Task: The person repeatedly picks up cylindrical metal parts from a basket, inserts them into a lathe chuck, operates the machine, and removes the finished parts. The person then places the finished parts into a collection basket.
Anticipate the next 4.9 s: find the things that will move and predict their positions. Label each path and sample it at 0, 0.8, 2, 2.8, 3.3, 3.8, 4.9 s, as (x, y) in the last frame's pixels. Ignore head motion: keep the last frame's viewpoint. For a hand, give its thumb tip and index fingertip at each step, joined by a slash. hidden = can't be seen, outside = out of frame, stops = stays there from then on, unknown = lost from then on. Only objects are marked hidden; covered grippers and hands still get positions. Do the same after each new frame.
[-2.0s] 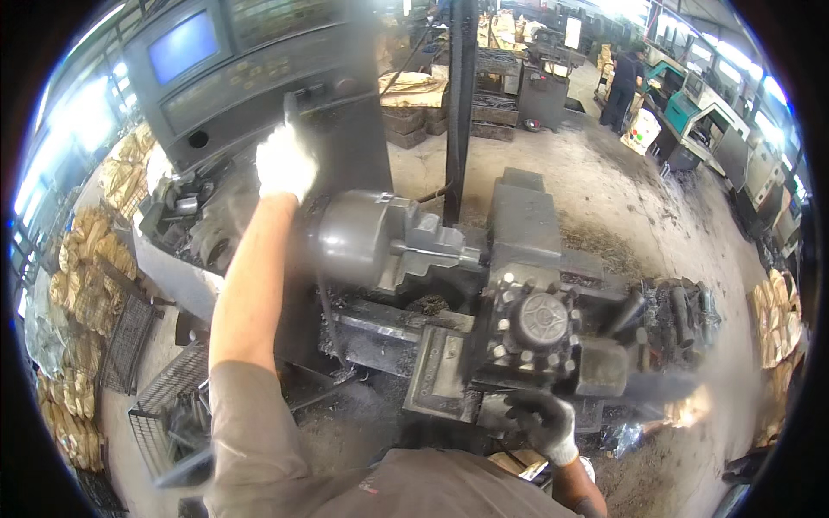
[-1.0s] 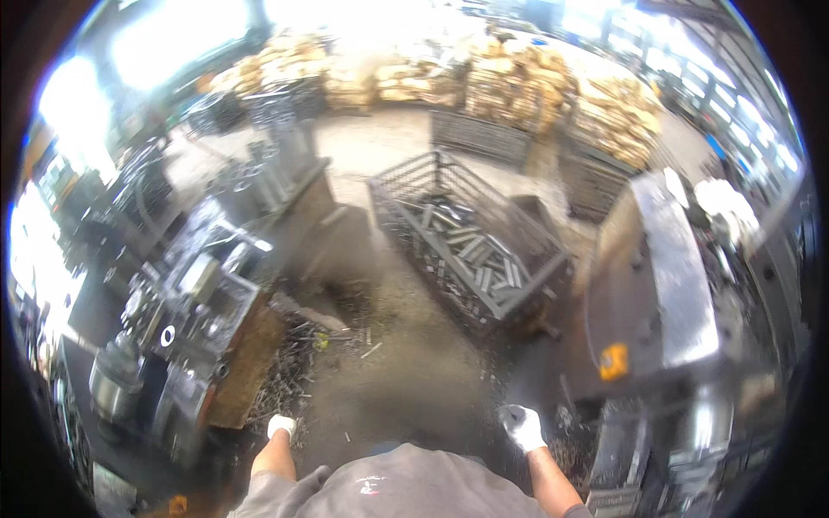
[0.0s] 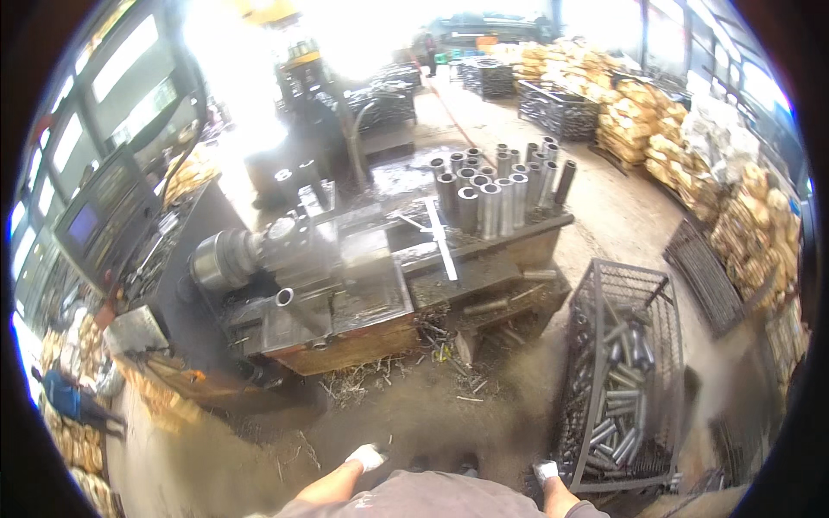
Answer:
steel tube: (297, 310) (297, 310) (297, 310) (297, 310) (297, 310) (297, 310) (297, 247)
steel tube: hidden hidden (277, 241) (277, 241) (319, 238) hidden hidden
left hand: (389, 455)/(384, 450) (240, 409)/(243, 416) (220, 367)/(222, 368) (230, 320)/(223, 301) (227, 317)/(223, 304) (221, 312)/(218, 302) (196, 406)/(207, 405)
right hand: (531, 467)/(526, 471) (471, 429)/(470, 433) (293, 213)/(289, 209) (283, 204)/(288, 193) (359, 236)/(354, 239) (350, 307)/(346, 283) (312, 251)/(315, 243)

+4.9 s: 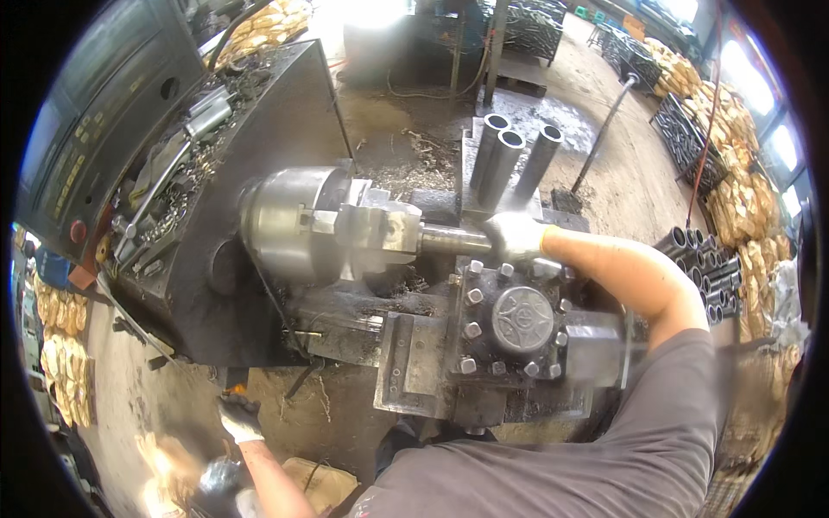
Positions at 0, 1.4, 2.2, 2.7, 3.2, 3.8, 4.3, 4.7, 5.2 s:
steel tube: (456, 241) (444, 282) hidden hidden hidden hidden hidden hidden hidden
steel tube: hidden (573, 451) outside outside hidden hidden hidden hidden hidden
left hand: (216, 394)/(231, 397) (251, 341)/(209, 287) outside outside outside outside outside unknown
right hand: (483, 263)/(482, 241) (584, 431)/(586, 404) outside outside outside unknown

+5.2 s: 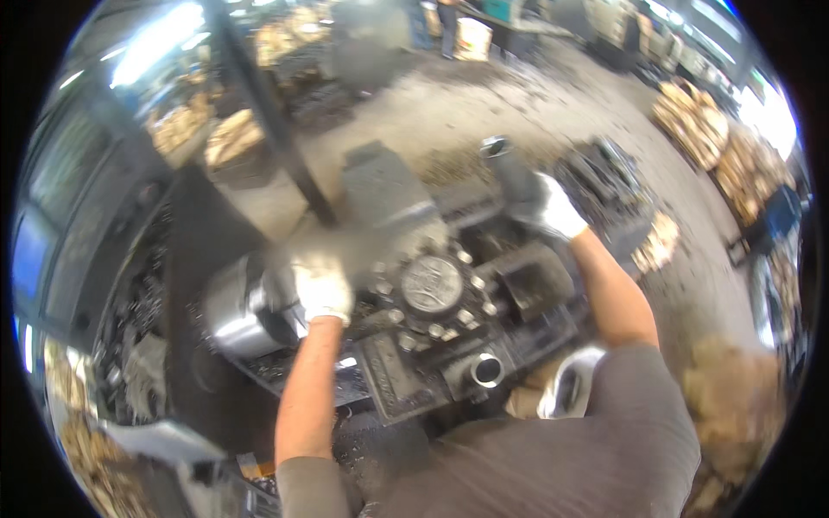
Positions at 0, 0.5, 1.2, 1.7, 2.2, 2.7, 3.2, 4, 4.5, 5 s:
steel tube: (481, 373) (481, 373) (379, 244) (339, 253) (340, 267) (340, 267) hidden hidden hidden hidden
left hand: (334, 271)/(328, 252) (344, 278)/(326, 245) (286, 335)/(268, 305) (264, 479)/(276, 479) (280, 474)/(281, 469) (156, 246)/(124, 229) (369, 453)/(359, 450) (516, 514)/(519, 508) outside (595, 514)/(591, 509)
right hand: (505, 218)/(512, 194) (535, 361)/(536, 330) (423, 237)/(424, 229) (334, 258)/(332, 255) (434, 248)/(414, 218) (510, 353)/(491, 340) (413, 444)/(393, 447) (348, 478)/(348, 474) outside outside

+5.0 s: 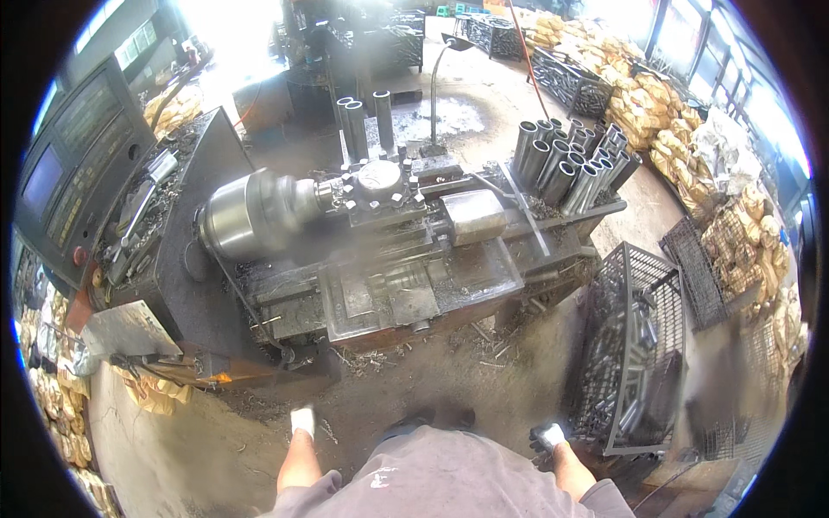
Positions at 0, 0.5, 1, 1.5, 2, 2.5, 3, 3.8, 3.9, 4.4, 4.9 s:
steel tube: (325, 194) (325, 194) (325, 194) (325, 194) (325, 194) (325, 194) (325, 194) (325, 194) (325, 194) (339, 188) (353, 183)
steel tube: hidden hidden hidden hidden hidden (658, 305) (567, 321) (354, 268) (354, 273) (364, 263) (364, 263)
steel tube: hidden hidden hidden hidden hidden (659, 295) (590, 291) (430, 260) (424, 248) stops
left hand: (305, 405)/(309, 407) (209, 387)/(203, 390) (341, 370)/(334, 368) (614, 313)/(622, 302) (625, 311)/(630, 306) (629, 315)/(633, 301) (562, 348)/(554, 331) (378, 283)/(365, 269) (376, 292)/(362, 272) (323, 311)/(306, 287) (333, 197)/(333, 178)
right hand: (531, 431)/(528, 433) (523, 421)/(522, 429) (554, 403)/(552, 405) (632, 337)/(642, 328) (624, 319)/(631, 309) (648, 310)/(660, 306) (589, 322)/(583, 305) (437, 275)/(430, 245) (445, 241)/(437, 228) (332, 215)/(322, 210) (367, 202)/(362, 197)

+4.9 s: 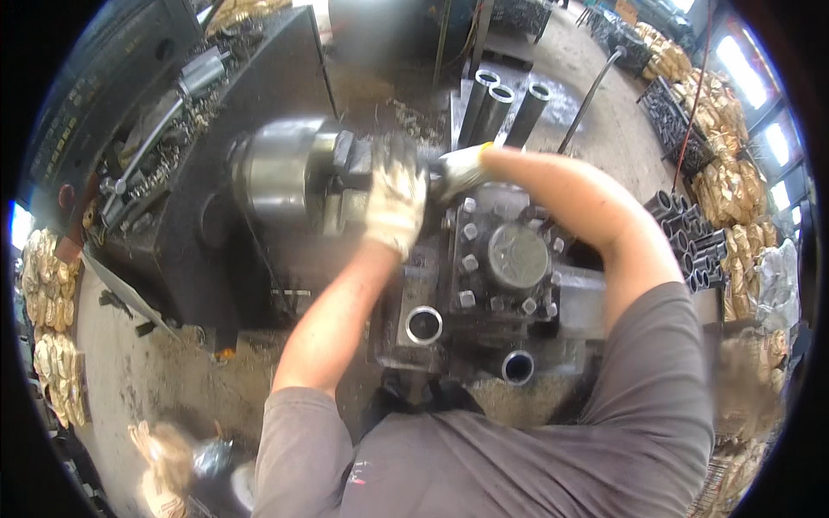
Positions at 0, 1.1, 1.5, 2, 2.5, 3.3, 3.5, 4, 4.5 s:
steel tube: (435, 176) hidden hidden (519, 145) (640, 353) outside outside outside outside
steel tube: (422, 326) (453, 186) (414, 172) (417, 182) (417, 182) hidden hidden hidden hidden
left hand: (404, 189)/(410, 162) (215, 370)/(230, 366) (207, 366)/(218, 376) (152, 327)/(133, 321) (108, 194)/(86, 177) outside outside outside outside
right hand: (444, 207)/(438, 193) (507, 201)/(505, 186) (428, 197)/(411, 162) (527, 181)/(532, 159) (615, 398)/(657, 305) outside outside outside unknown

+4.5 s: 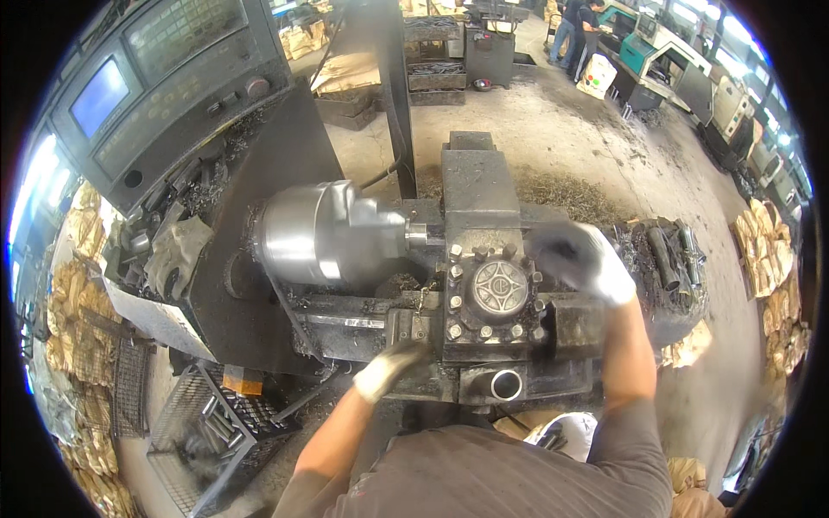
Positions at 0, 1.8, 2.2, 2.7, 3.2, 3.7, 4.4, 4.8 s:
steel tube: (497, 385) (497, 385) (458, 244) (452, 236) (415, 222) (420, 231) (420, 231) hidden
left hand: (404, 349)/(412, 349) (413, 242)/(407, 210) (368, 338)/(368, 325) (232, 400)/(248, 400) (239, 393)/(249, 401) (242, 400)/(233, 397) (240, 143)/(214, 107) (354, 405)/(346, 396)
right hand: (545, 267)/(538, 245) (578, 413)/(593, 398) (513, 269)/(511, 237) (487, 251)/(484, 240) (411, 230)/(413, 216) (596, 249)/(603, 224) (570, 425)/(571, 421) (563, 396)/(563, 397)

